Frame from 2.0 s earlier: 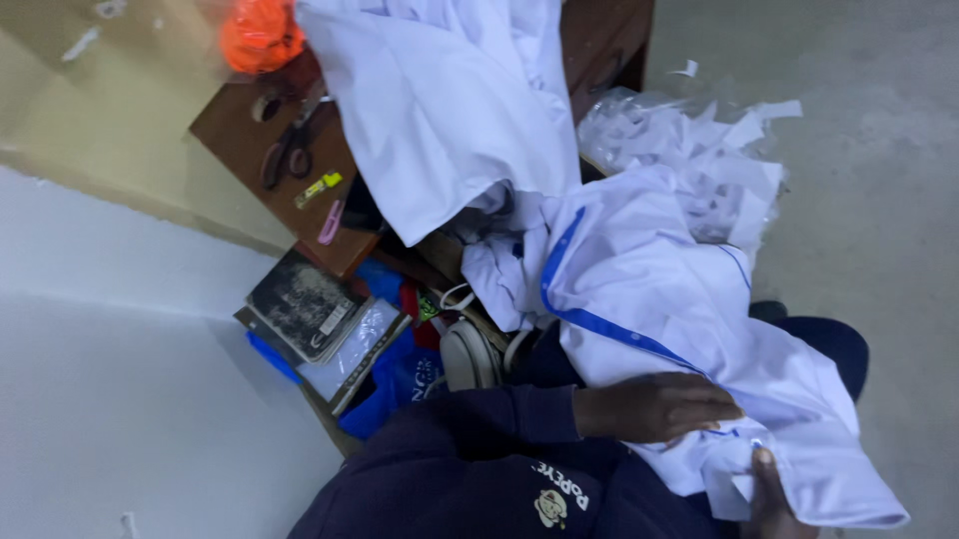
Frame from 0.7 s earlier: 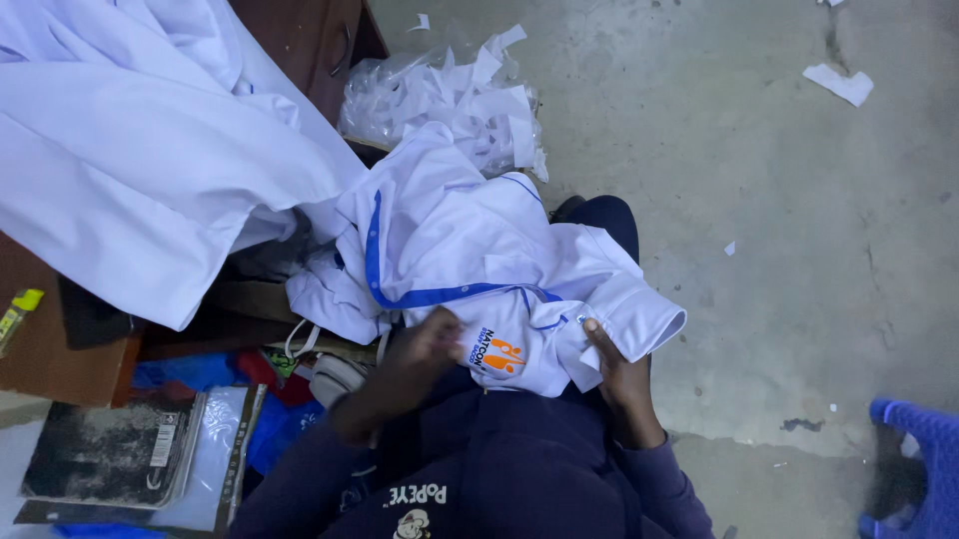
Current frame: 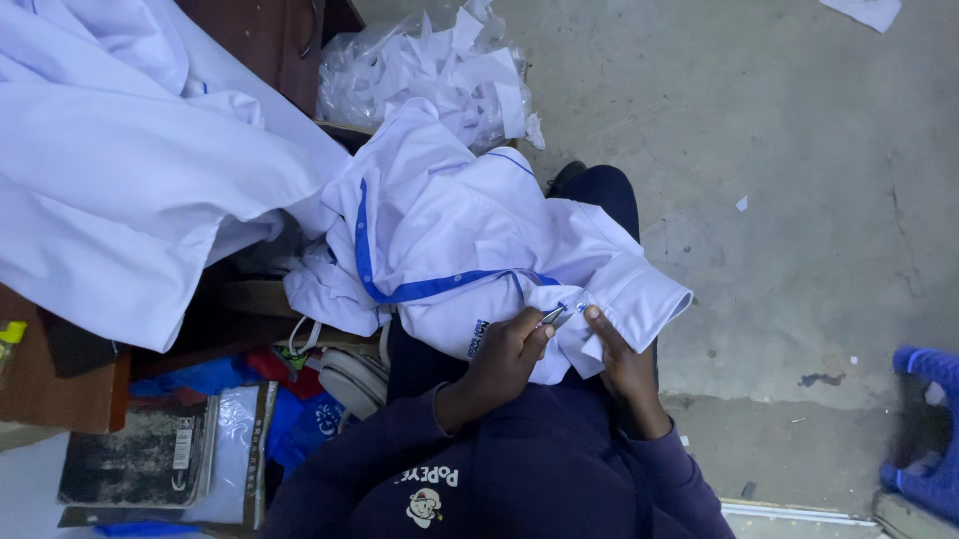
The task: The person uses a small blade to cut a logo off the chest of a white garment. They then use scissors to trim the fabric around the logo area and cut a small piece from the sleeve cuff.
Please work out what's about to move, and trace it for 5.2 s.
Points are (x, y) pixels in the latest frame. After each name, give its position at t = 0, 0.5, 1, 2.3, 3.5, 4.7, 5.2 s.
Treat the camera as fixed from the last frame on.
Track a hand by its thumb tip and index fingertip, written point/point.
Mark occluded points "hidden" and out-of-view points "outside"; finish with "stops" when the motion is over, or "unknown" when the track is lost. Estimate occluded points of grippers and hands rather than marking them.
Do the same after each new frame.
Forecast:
right hand: (579, 306)/(615, 287) (578, 311)/(609, 295) (576, 310)/(606, 292) (576, 318)/(601, 308) (591, 311)/(606, 298) (560, 328)/(613, 295) (555, 331)/(616, 291)

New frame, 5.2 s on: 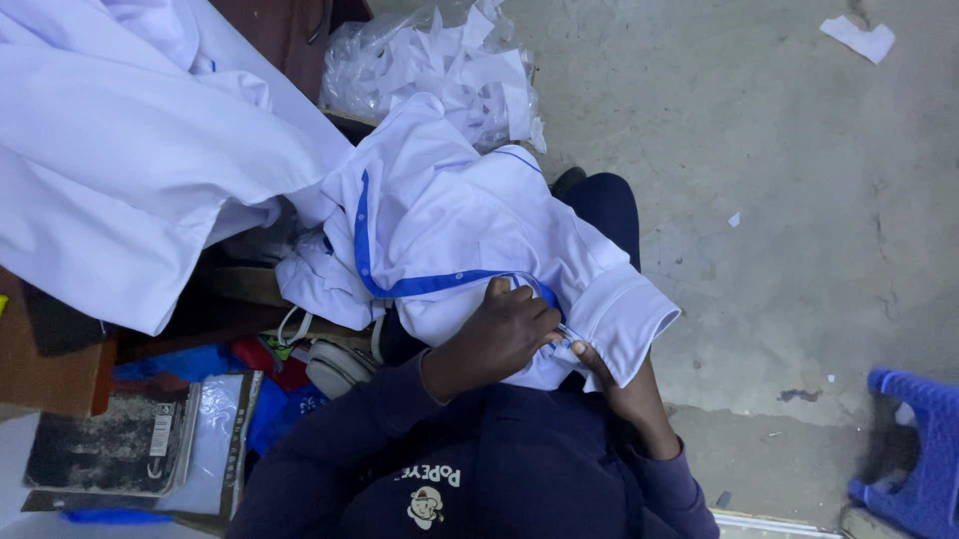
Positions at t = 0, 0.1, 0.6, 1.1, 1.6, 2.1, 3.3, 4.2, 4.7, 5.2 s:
white shirt with blue trim and logo: (474, 247) (471, 244) (473, 245) (474, 246) (474, 246) (472, 245) (473, 246) (485, 250) (496, 261) (490, 259)
pink thread snips: (560, 329) (561, 329) (564, 324) (560, 325) (562, 338) (562, 322) (568, 324) (539, 303) (553, 383) (543, 347)
left hand: (561, 338)/(552, 326) (562, 338)/(553, 325) (557, 330)/(553, 312) (556, 348)/(561, 310) (560, 347)/(566, 330) (581, 339)/(575, 337) (583, 327)/(584, 324) (562, 303)/(565, 295) (557, 353)/(555, 354) (565, 362)/(581, 329)
right hand: (559, 336)/(618, 300) (558, 338)/(613, 301) (571, 334)/(614, 301) (565, 336)/(610, 303) (568, 335)/(607, 308) (576, 336)/(581, 302) (582, 338)/(609, 307) (610, 333)/(638, 319) (668, 331)/(730, 303) (587, 379)/(571, 357)

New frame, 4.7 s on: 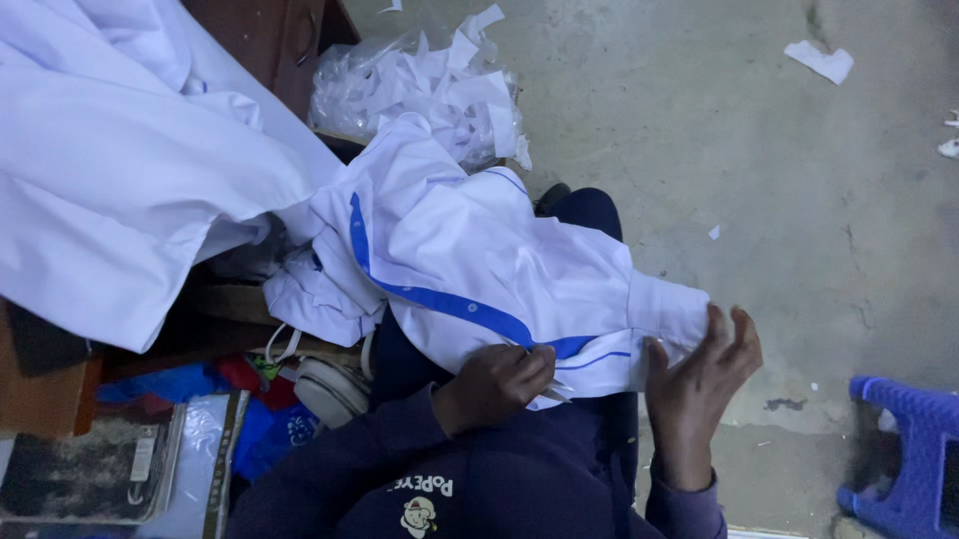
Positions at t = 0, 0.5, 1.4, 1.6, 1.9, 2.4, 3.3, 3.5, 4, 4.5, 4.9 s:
white shirt with blue trim and logo: (487, 269) (481, 268) (476, 266) (485, 263) (481, 267) (476, 267) (500, 261) (500, 261) (499, 251) stops
pink thread snips: (545, 389) (535, 353) (513, 324) (522, 335) (528, 384) (473, 322) (495, 315) (499, 314) (486, 306) (444, 260) (408, 218)
torn piece of white backing fabric: hidden hidden hidden hidden hidden hidden (508, 333) (517, 333) (515, 296) (538, 298) (544, 301)
left hand: (549, 359)/(547, 360) (557, 368)/(571, 335) (523, 335)/(542, 317) (536, 345)/(543, 337) (518, 376)/(523, 377) (494, 336)/(505, 310) (505, 355)/(505, 377) (514, 321)/(510, 319) (542, 328)/(522, 319) (529, 318)/(526, 320) (539, 332)/(532, 339)
right hand: (656, 336)/(714, 307) (578, 385)/(562, 364) (580, 363)/(552, 351) (563, 388)/(567, 342) (553, 325)/(547, 320) (522, 432)/(513, 354) (612, 377)/(607, 361) (609, 339)/(605, 349) (602, 307)/(617, 316) (537, 320)/(565, 321) (547, 325)/(564, 317)

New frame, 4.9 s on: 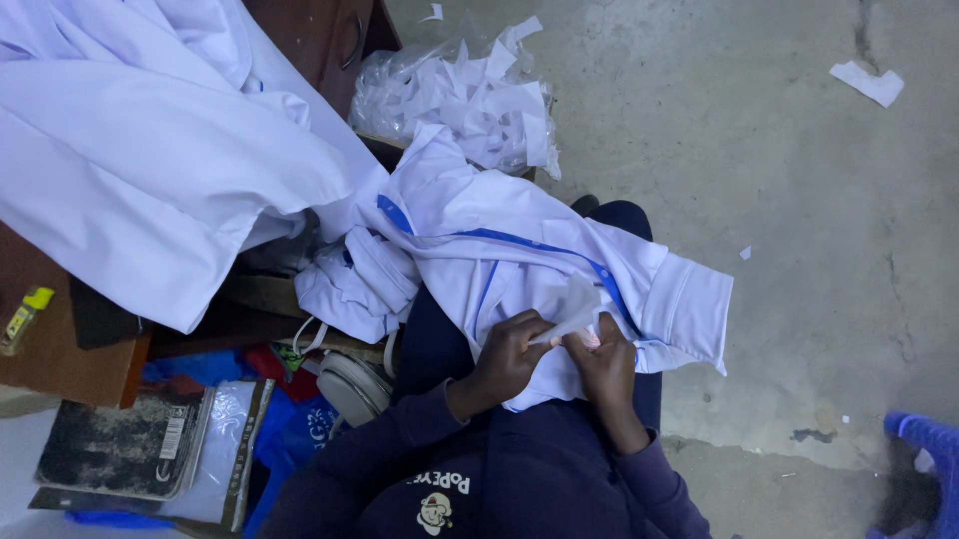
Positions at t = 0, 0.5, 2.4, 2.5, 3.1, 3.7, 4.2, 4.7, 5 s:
white shirt with blue trim and logo: (527, 259) (560, 277) (556, 275) (557, 290) (551, 273) stops
pink thread snips: (441, 222) (403, 172) (57, 364) stops
large dark-handled scissors: hidden hidden outside outside (236, 274) (460, 325) (455, 303) (497, 398) (510, 378)
torn piece of white backing fabric: (569, 311) (453, 161) (459, 108) stops
left hand: (563, 341)/(556, 348) (472, 163)/(452, 152) outside (20, 256)/outside unknown
right hand: (570, 336)/(587, 329) (561, 324)/(590, 322) (625, 340)/(643, 310) (630, 356)/(653, 323) (560, 331)/(599, 325) (608, 299)/(617, 304) (617, 349)/(625, 380) (627, 338)/(630, 362) (609, 351)/(618, 370)

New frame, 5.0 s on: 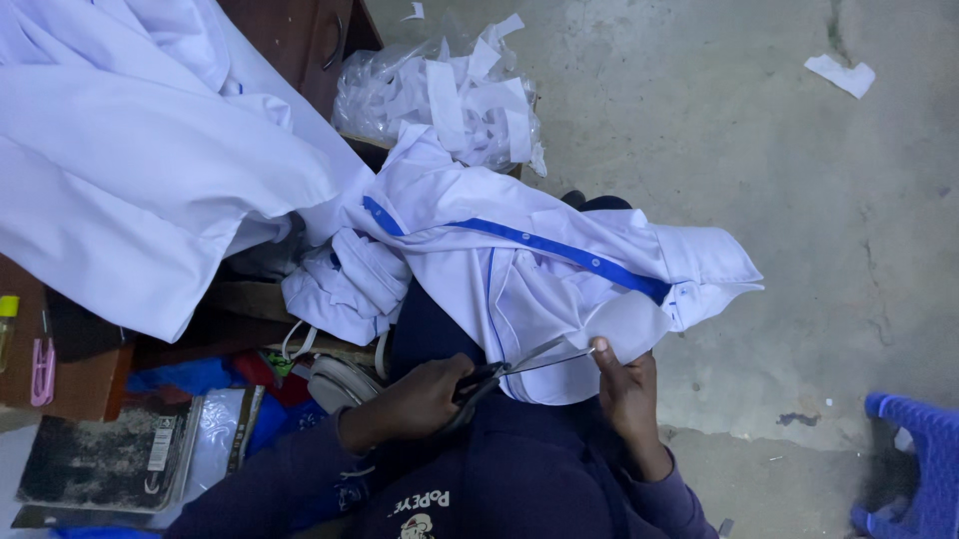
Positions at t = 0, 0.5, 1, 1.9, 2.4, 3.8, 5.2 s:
large dark-handled scissors: (502, 370) (520, 372) (526, 367) (520, 369) (495, 340) (552, 326) (590, 285)
left hand: (476, 410)/(467, 388) (502, 402)/(475, 393) (493, 400)/(489, 382) (477, 392)/(480, 366) (466, 380)/(460, 364) (535, 382)/(527, 360) (575, 338)/(562, 319)
right hand: (598, 339)/(607, 357) (565, 382)/(572, 362) (557, 390)/(581, 351) (673, 355)/(656, 366) (707, 358)/(676, 332) (646, 359)/(644, 352) (675, 347)/(676, 340)

